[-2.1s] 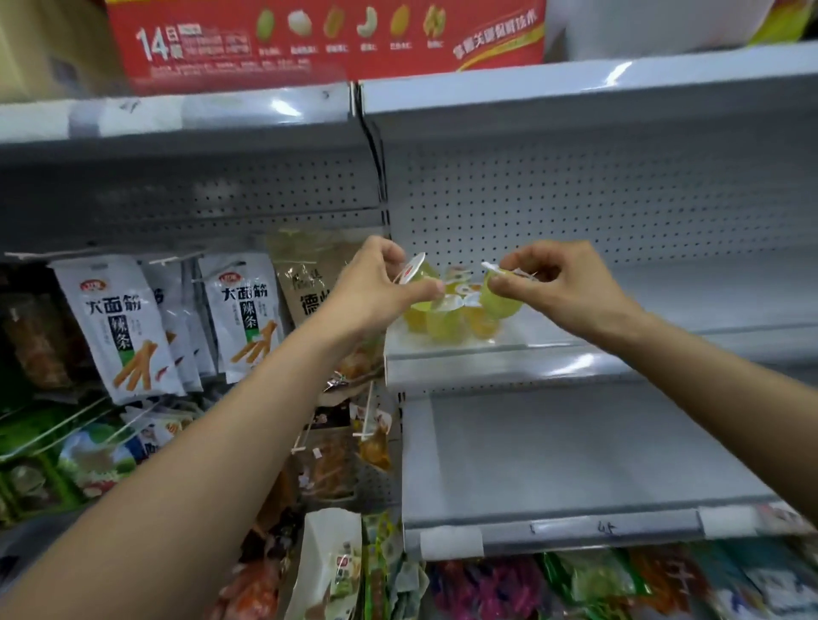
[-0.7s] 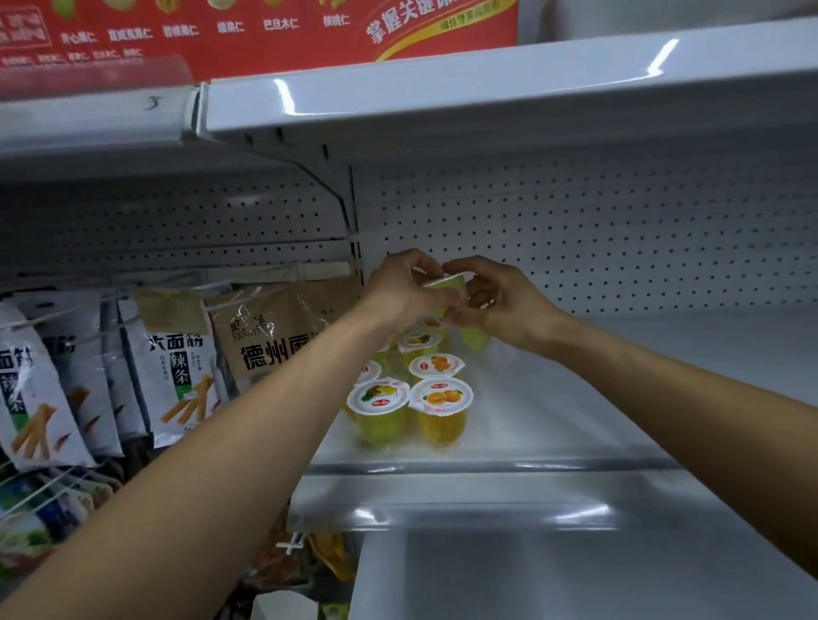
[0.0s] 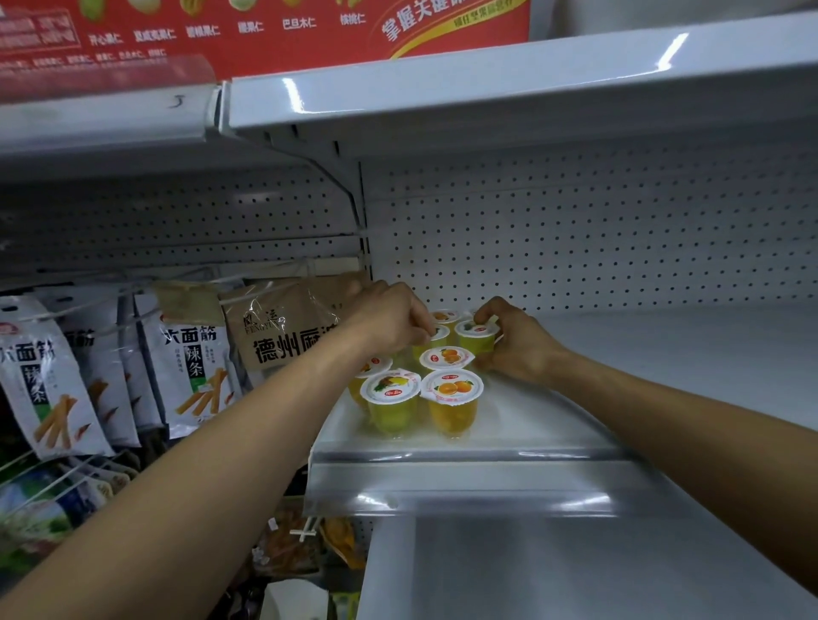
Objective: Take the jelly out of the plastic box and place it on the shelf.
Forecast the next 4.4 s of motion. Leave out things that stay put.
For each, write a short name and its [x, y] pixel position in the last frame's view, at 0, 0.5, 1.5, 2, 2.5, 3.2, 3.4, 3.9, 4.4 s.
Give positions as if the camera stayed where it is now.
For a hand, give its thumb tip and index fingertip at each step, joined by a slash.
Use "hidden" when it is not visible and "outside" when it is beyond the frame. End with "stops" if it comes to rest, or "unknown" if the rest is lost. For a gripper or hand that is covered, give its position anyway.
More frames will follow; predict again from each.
orange jelly cup: hidden hidden hidden hidden hidden outside outside outside [535, 374]
pink jelly cup: hidden hidden hidden hidden hidden outside outside outside [387, 355]
left hand: [431, 334]/[433, 331] [432, 320]/[425, 290] outside outside outside outside outside outside/[285, 614] [416, 383]/[380, 336]
right hand: [470, 357]/[476, 321] [495, 335]/[491, 293] outside outside outside outside outside outside [515, 388]/[521, 356]

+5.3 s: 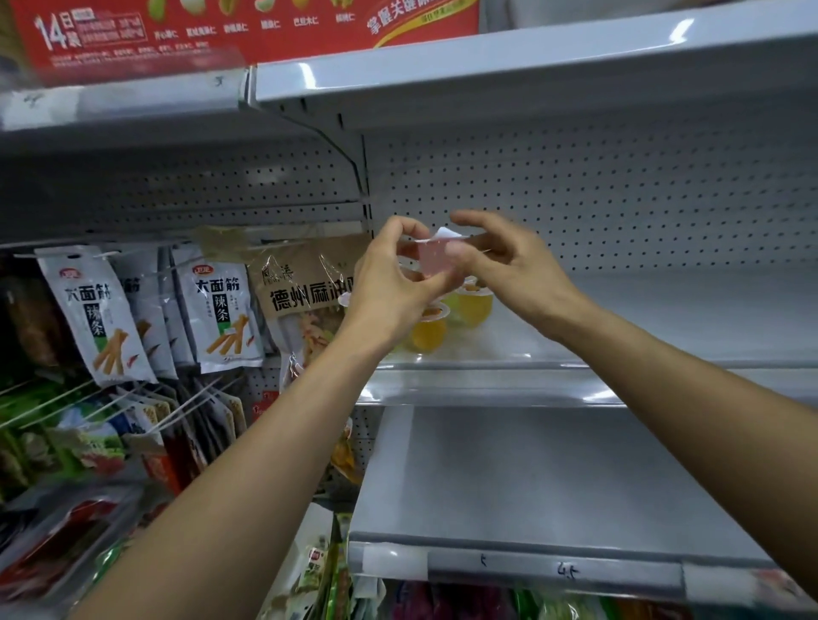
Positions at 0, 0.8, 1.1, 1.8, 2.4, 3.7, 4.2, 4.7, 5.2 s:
pink jelly cup: [440, 256] [482, 319] stops
orange jelly cup: hidden hidden hidden hidden hidden outside outside outside [419, 389]
pink jelly cup: hidden hidden hidden hidden hidden hidden outside outside [503, 399]
left hand: [466, 272]/[432, 238] [445, 324]/[432, 301] [439, 327]/[425, 294] outside outside outside outside outside/[329, 601] [453, 387]/[434, 351]
right hand: [450, 245]/[449, 217] [467, 329]/[473, 305] [492, 318]/[495, 277] outside outside outside outside outside/[391, 576] [472, 399]/[484, 361]

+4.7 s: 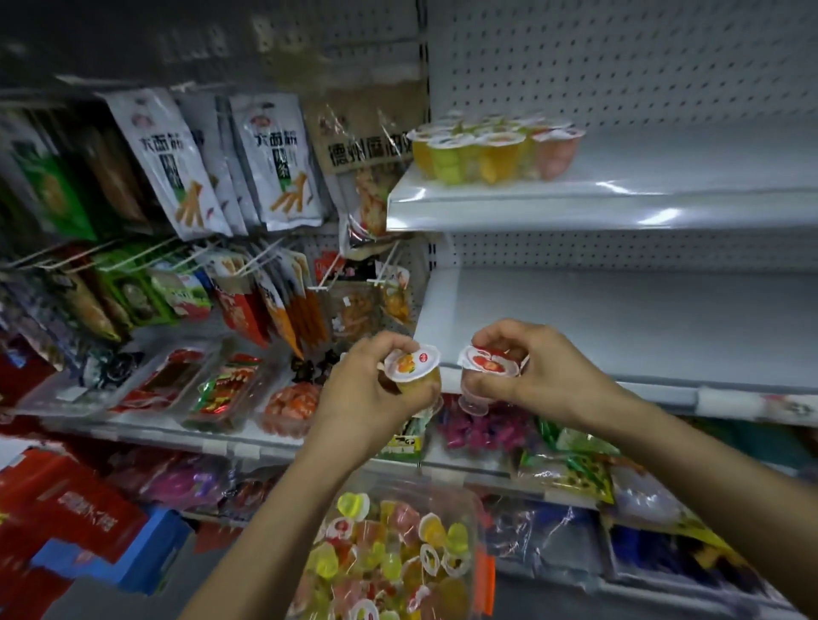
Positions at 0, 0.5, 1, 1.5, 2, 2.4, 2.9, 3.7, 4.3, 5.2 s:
orange jelly cup: [414, 373] [512, 169] [555, 48] [543, 71] [550, 75] [577, 99] [574, 124] [581, 113] stops
pink jelly cup: [484, 378] [592, 181] [637, 73] [581, 116] [593, 95] stops
left hand: [442, 387]/[424, 354] [547, 169]/[529, 140] [585, 48]/[567, 22] [564, 67]/[555, 42] [574, 66]/[547, 50] [554, 80]/[551, 86] [542, 105]/[530, 114] [489, 204]/[479, 184] [388, 539]/[386, 533] outside/[417, 611]
right hand: [464, 384]/[469, 345] [566, 177]/[576, 151] [614, 71]/[630, 54] [571, 120]/[572, 103] [569, 87]/[566, 28] [572, 112]/[582, 82] [559, 138]/[573, 111] [537, 198]/[529, 184] [434, 532]/[432, 523] [417, 614]/[423, 576]

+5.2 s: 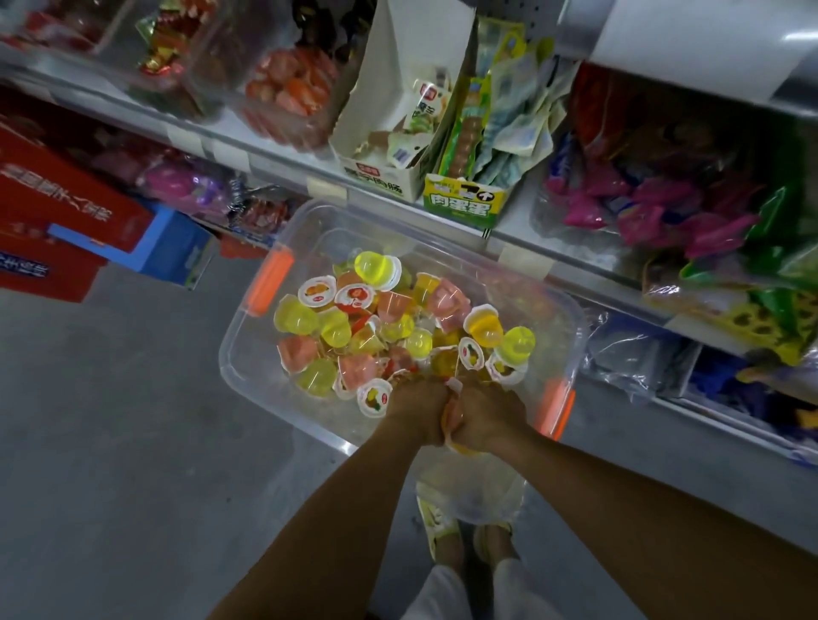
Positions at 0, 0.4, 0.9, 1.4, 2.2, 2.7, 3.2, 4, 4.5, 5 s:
pink jelly cup: [454, 412] [481, 367] hidden hidden hidden hidden hidden hidden hidden hidden
left hand: [441, 436]/[440, 406] [460, 415]/[445, 379] unknown
right hand: [442, 416]/[456, 374] [461, 362]/[463, 348] unknown

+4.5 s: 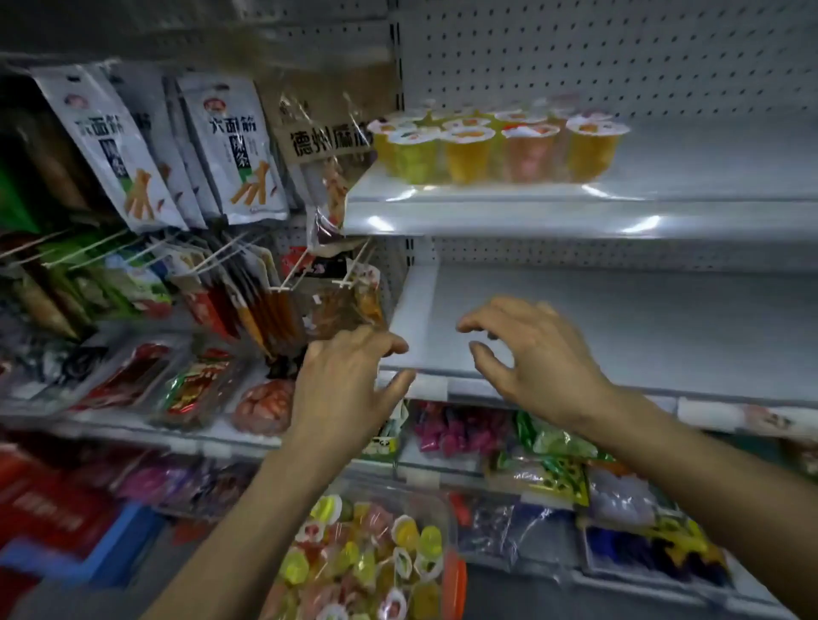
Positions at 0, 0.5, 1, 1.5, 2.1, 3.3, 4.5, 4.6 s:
pink jelly cup: hidden [362, 518] hidden hidden [379, 532] [644, 107] [638, 89] [638, 89]
pink jelly cup: hidden hidden hidden hidden [337, 556] [565, 99] [598, 53] [611, 49]
left hand: [412, 370]/[407, 350] [330, 549]/[328, 544] [319, 604]/[321, 568] [319, 600]/[320, 584] [344, 533]/[329, 535] [609, 89]/[576, 68] [620, 36]/[600, 28] [641, 27]/[611, 27]
right hand: [474, 346]/[462, 329] [394, 552]/[390, 540] [380, 531]/[383, 537] [386, 537]/[385, 535] [363, 532]/[386, 516] [631, 78]/[632, 78] [618, 78]/[615, 16] [620, 69]/[619, 11]

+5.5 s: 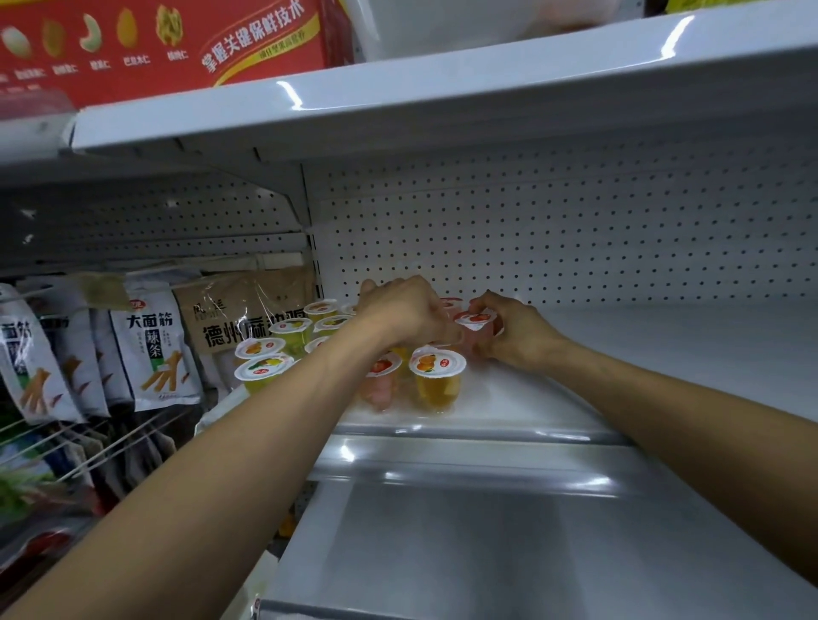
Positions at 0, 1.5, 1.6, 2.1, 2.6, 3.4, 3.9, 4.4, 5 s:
pink jelly cup: outside outside outside outside outside outside [327, 583] [508, 371] [489, 372]
green jelly cup: hidden hidden hidden hidden outside outside [270, 550] [390, 395] [426, 386]
left hand: [466, 326]/[442, 329] outside outside outside outside outside [310, 543]/[304, 505] [434, 381]/[408, 362] [471, 371]/[428, 355]
right hand: [459, 342]/[467, 312] outside outside outside outside outside [343, 494]/[362, 479] [489, 357]/[498, 348] [476, 358]/[472, 317]

